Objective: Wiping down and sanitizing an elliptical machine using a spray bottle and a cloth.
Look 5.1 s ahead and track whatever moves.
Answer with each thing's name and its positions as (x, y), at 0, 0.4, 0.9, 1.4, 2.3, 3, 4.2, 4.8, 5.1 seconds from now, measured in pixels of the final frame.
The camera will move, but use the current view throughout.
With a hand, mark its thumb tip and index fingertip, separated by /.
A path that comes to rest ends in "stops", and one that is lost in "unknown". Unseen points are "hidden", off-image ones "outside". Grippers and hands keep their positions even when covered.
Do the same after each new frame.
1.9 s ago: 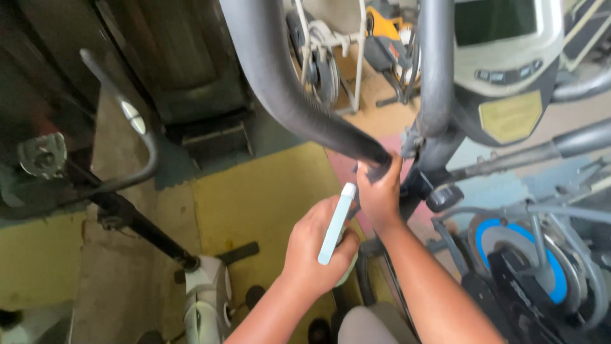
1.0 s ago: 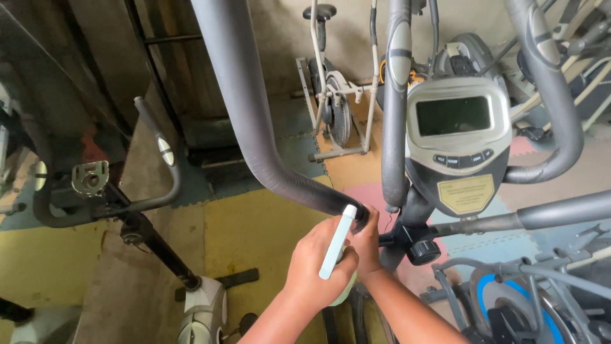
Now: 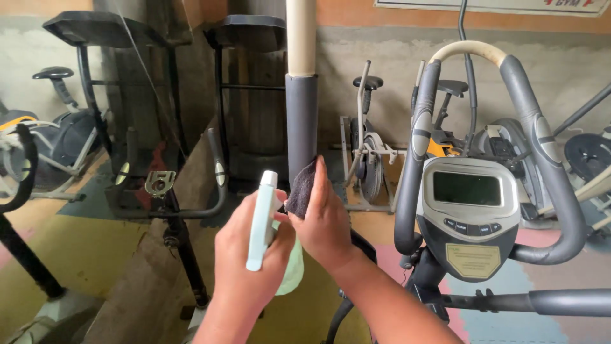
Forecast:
pale green spray bottle: (276, 244) (291, 246) (312, 245) (310, 243) (305, 257) (258, 205) (276, 178) (273, 190) (265, 199)
dark purple-grey cloth: (302, 191) (312, 213) (329, 228) (324, 230) (330, 230) (323, 113) outside (293, 17) (280, 70)
left hand: (284, 224)/(279, 195) (299, 229)/(298, 196) (316, 243)/(315, 215) (314, 241)/(311, 213) (319, 221)/(318, 202) (280, 143)/(269, 122) (275, 133)/(266, 116) (271, 144)/(262, 128) (264, 165)/(255, 147)
right hand: (285, 206)/(317, 161) (305, 226)/(318, 194) (319, 239)/(329, 221) (322, 238)/(326, 219) (333, 251)/(332, 217) (355, 72)/(318, 85) outside (261, 24)/(283, 15) (266, 93)/(316, 40)

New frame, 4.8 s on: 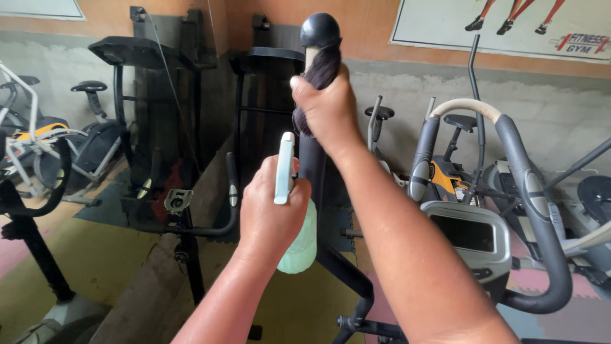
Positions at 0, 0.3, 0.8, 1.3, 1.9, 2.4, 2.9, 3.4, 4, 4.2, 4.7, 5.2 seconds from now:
pale green spray bottle: (295, 218) (289, 226) (285, 262) (275, 277) (254, 295) (271, 295) (253, 292) (235, 291) (255, 295) (267, 301) (274, 325) outside
dark purple-grey cloth: (320, 78) (307, 120) (312, 227) (314, 252) (304, 220) (333, 268) (348, 291) (316, 216) (371, 299) (379, 317) (381, 317) outside
left hand: (297, 180)/(289, 166) (290, 197)/(284, 182) (290, 230)/(286, 210) (289, 245)/(289, 226) (268, 271)/(270, 251) (286, 272)/(290, 252) (268, 273)/(271, 253) (247, 270)/(251, 252) (266, 277)/(271, 261) (279, 285)/(284, 266) (287, 309)/(292, 290) outside/(301, 335)
right hand: (294, 83)/(311, 75) (293, 135)/(338, 100) (307, 236)/(321, 213) (306, 260)/(322, 233) (311, 191)/(325, 177) (324, 270)/(340, 254) (360, 285)/(371, 270) (258, 194)/(273, 165) (349, 286)/(354, 273) (337, 311)/(343, 305) (354, 310)/(354, 288) outside

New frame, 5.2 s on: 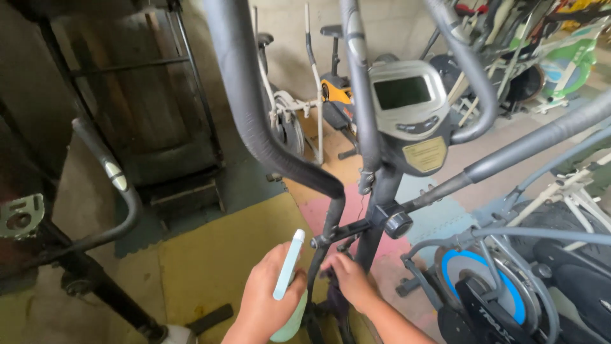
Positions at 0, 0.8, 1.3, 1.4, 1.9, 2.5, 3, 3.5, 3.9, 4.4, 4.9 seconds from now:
pale green spray bottle: (290, 294) (339, 338) (294, 294) (290, 285) (297, 270) (324, 276) (311, 287) (313, 284) (309, 282) (313, 280) (302, 284)
dark purple-grey cloth: (336, 291) (403, 302) (347, 232) (331, 232) (340, 241) (366, 251) (366, 252) (350, 246) (339, 253) (369, 226) (345, 230)
left hand: (299, 273)/(297, 250) (351, 313)/(347, 286) (305, 278)/(303, 260) (301, 269)/(301, 248) (310, 258)/(312, 239) (338, 265)/(334, 243) (327, 272)/(324, 258) (326, 272)/(320, 259) (320, 273)/(312, 262) (324, 270)/(319, 258) (312, 273)/(307, 257)
right hand: (330, 262)/(327, 265) (413, 297)/(396, 286) (333, 243)/(358, 214) (310, 246)/(346, 214) (341, 255)/(348, 224) (366, 256)/(360, 247) (397, 237)/(366, 233) (374, 238)/(345, 239) (355, 229)/(344, 233) (377, 217)/(377, 206) (348, 237)/(341, 221)

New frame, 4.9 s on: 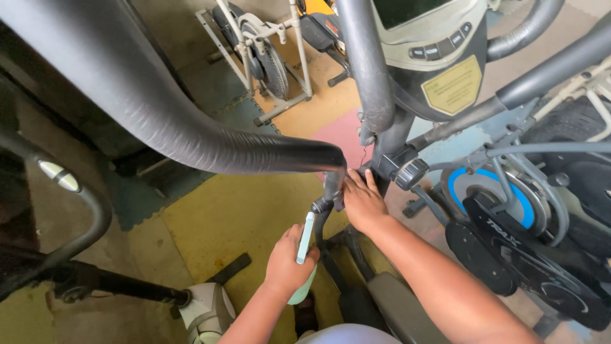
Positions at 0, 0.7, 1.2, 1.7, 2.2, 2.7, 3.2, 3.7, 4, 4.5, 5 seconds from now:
pale green spray bottle: (304, 265) (301, 269) (292, 268) (292, 268) (295, 268) (295, 266) (301, 265) (304, 269) (306, 269) (303, 276) (301, 281)
dark purple-grey cloth: (346, 186) (350, 176) (325, 228) (320, 192) (318, 190) (322, 202) (331, 169) (340, 218) (366, 180) (351, 200) (342, 153)
left hand: (313, 251)/(305, 232) (311, 255)/(306, 236) (301, 253)/(294, 232) (300, 252)/(293, 233) (302, 250)/(299, 228) (303, 251)/(300, 228) (311, 247)/(306, 225) (313, 252)/(309, 231) (315, 253)/(311, 236) (312, 259)/(306, 235) (309, 264)/(304, 239)
right hand: (350, 195)/(340, 177) (345, 199)/(334, 181) (345, 241)/(326, 229) (330, 216)/(319, 189) (309, 217)/(302, 190) (322, 231)/(311, 219) (330, 205)/(311, 195) (354, 231)/(333, 217) (375, 197)/(369, 180) (343, 198)/(345, 193) (373, 127)/(332, 139)

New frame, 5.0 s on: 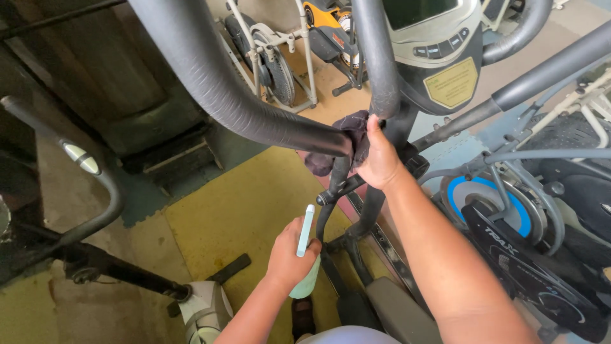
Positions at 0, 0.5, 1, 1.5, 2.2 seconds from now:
pale green spray bottle: (305, 258) (312, 261) (332, 247) (330, 245) (368, 223)
dark purple-grey cloth: (347, 140) (350, 178) (428, 154) (377, 12) (417, 142)
left hand: (314, 243)/(310, 220) (321, 243)/(320, 221) (342, 233)/(341, 207) (341, 228)/(341, 203) (387, 201)/(384, 177)
right hand: (377, 116)/(339, 127) (355, 179)/(348, 181) (462, 159)/(434, 148) (349, 64)/(351, 38) (413, 172)/(441, 124)

